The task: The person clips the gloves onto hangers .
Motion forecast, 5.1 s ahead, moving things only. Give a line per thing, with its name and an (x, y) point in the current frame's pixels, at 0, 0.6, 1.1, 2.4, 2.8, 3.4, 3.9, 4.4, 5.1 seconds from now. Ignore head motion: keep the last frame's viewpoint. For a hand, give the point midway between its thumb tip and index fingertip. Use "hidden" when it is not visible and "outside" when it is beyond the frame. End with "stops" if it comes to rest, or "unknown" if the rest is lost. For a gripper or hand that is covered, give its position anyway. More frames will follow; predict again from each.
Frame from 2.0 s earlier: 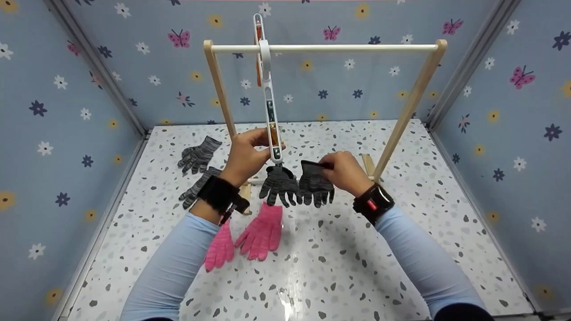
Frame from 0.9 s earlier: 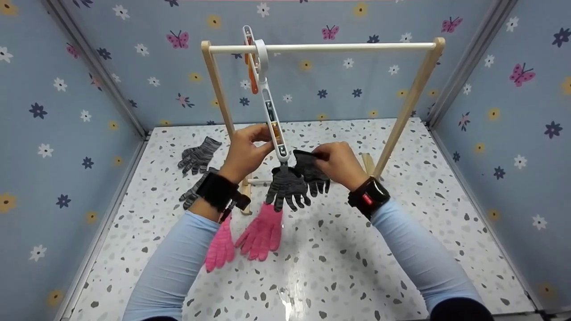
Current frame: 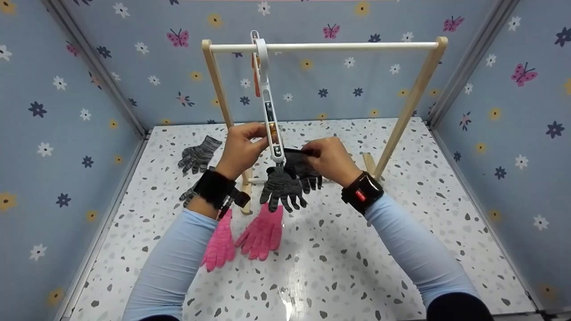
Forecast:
dark gray knit glove: (305, 169) (300, 166) (297, 165) (295, 164) (292, 166) (286, 165) (284, 167) (280, 169) (278, 168)
gray striped knit glove: (282, 187) (280, 186) (279, 187) (279, 182) (272, 185) (267, 187) stops
left hand: (269, 133) (268, 133) (267, 133) (269, 139) (266, 140) (259, 139) (256, 139) stops
right hand: (297, 152) (291, 149) (283, 147) (284, 146) (284, 145) (282, 133) (277, 124) (267, 118) (256, 115)

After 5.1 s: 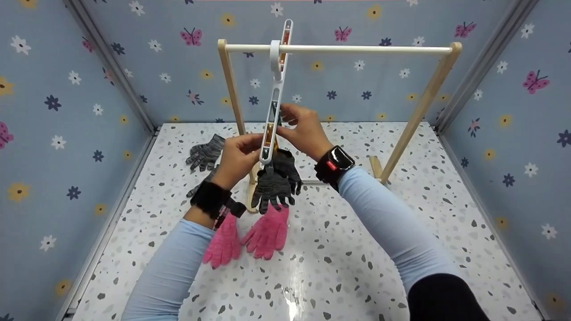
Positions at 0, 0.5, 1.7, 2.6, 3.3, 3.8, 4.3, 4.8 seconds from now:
white clip hanger: (277, 91) (277, 91) (292, 90) (316, 90) (336, 91) (346, 91) (353, 91) (361, 92)
dark gray knit glove: (287, 168) (287, 167) (309, 163) (331, 164) (344, 165) (353, 166) (360, 165) (365, 166)
gray striped knit glove: (273, 188) (272, 188) (297, 186) (318, 186) (334, 187) (344, 188) (351, 187) (358, 188)
left hand: (263, 140) (264, 139) (266, 146) (272, 173) (269, 189) (271, 202) stops
right hand: (267, 115) (265, 115) (284, 113) (306, 115) (323, 115) (334, 116) (341, 116) (349, 116)

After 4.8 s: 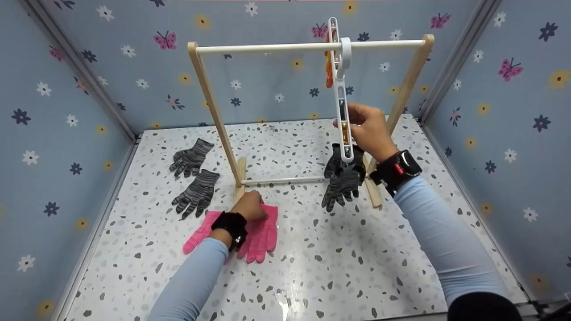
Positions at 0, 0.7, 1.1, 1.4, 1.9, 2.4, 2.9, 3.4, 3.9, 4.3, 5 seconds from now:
gray striped knit glove: (343, 185) (349, 187) (350, 186) (352, 185) stops
pink knit glove: (260, 235) (260, 235) (262, 233) (262, 228) (267, 219) (274, 210) (279, 195) (283, 186) (289, 176) (292, 171) (298, 165)
left hand: (258, 208) (258, 210) (260, 210) (260, 206) (260, 196) (269, 185) (272, 173) (276, 164) (281, 155) (284, 150) (289, 145)

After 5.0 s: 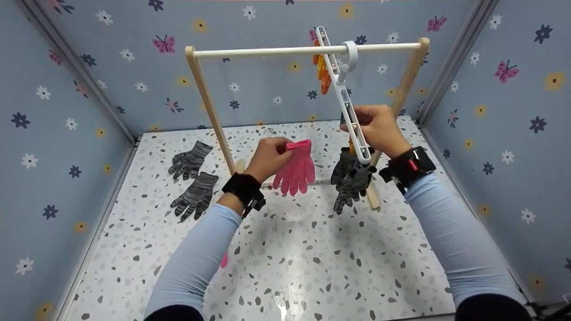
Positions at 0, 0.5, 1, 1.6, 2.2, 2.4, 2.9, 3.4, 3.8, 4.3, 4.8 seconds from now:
pink knit glove: (296, 168) (299, 164) (301, 162) (303, 160) (306, 161) (308, 160) (313, 160) (318, 160) (320, 159) (324, 157) (326, 156)
left hand: (287, 147) (290, 143) (292, 141) (296, 139) (298, 139) (300, 138) (304, 139) (311, 137) (315, 137) (319, 137) (322, 135)

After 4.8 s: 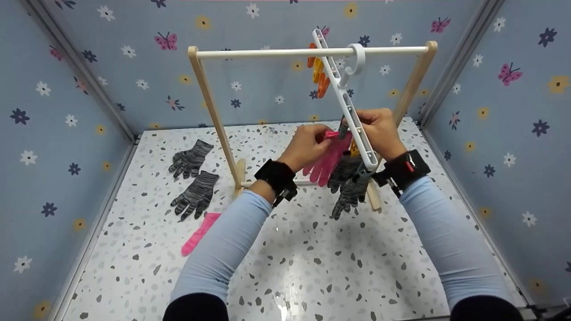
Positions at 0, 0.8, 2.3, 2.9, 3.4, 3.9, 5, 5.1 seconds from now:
white clip hanger: (342, 95) (343, 95) (345, 93) (345, 94) (344, 94) (339, 91) (325, 94) (325, 94)
dark gray knit glove: (344, 170) (341, 172) (346, 169) (347, 167) (347, 167) (354, 170) (360, 154) (358, 154)
gray striped knit glove: (352, 192) (350, 192) (353, 189) (353, 188) (355, 188) (366, 190) (383, 173) (381, 171)
pink knit glove: (328, 157) (329, 156) (334, 152) (333, 151) (333, 152) (338, 155) stops
left hand: (325, 136) (327, 135) (332, 135) (324, 132) (308, 111) (303, 92) (281, 72) (279, 73)
right hand: (339, 116) (338, 122) (352, 106) (345, 115) (346, 120) (355, 122) (362, 111) (362, 109)

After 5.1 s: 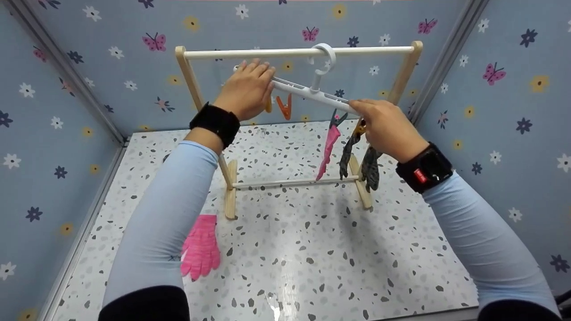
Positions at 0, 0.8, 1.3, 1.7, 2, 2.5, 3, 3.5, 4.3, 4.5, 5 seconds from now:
dark gray knit glove: (348, 153) (346, 147) (344, 144) (345, 143) (342, 138) (343, 133) (339, 98) (333, 97) (335, 100) (334, 98) (330, 97)
gray striped knit glove: (370, 169) (371, 156) (366, 148) (366, 147) (361, 141) (352, 136) (366, 98) (357, 100) (346, 99) (344, 97) (339, 94)
pink knit glove: (328, 151) (327, 146) (325, 144) (326, 142) (321, 137) (327, 133) (329, 132) (321, 130) (317, 111) stops
left hand: (268, 73) (253, 90) (245, 94) (240, 103) (240, 108) (248, 112) (255, 125) (262, 127) (268, 130) (270, 131) (274, 133)
right hand: (351, 109) (349, 100) (346, 92) (343, 88) (344, 86) (333, 95) (322, 108) (307, 117) (286, 122) stops

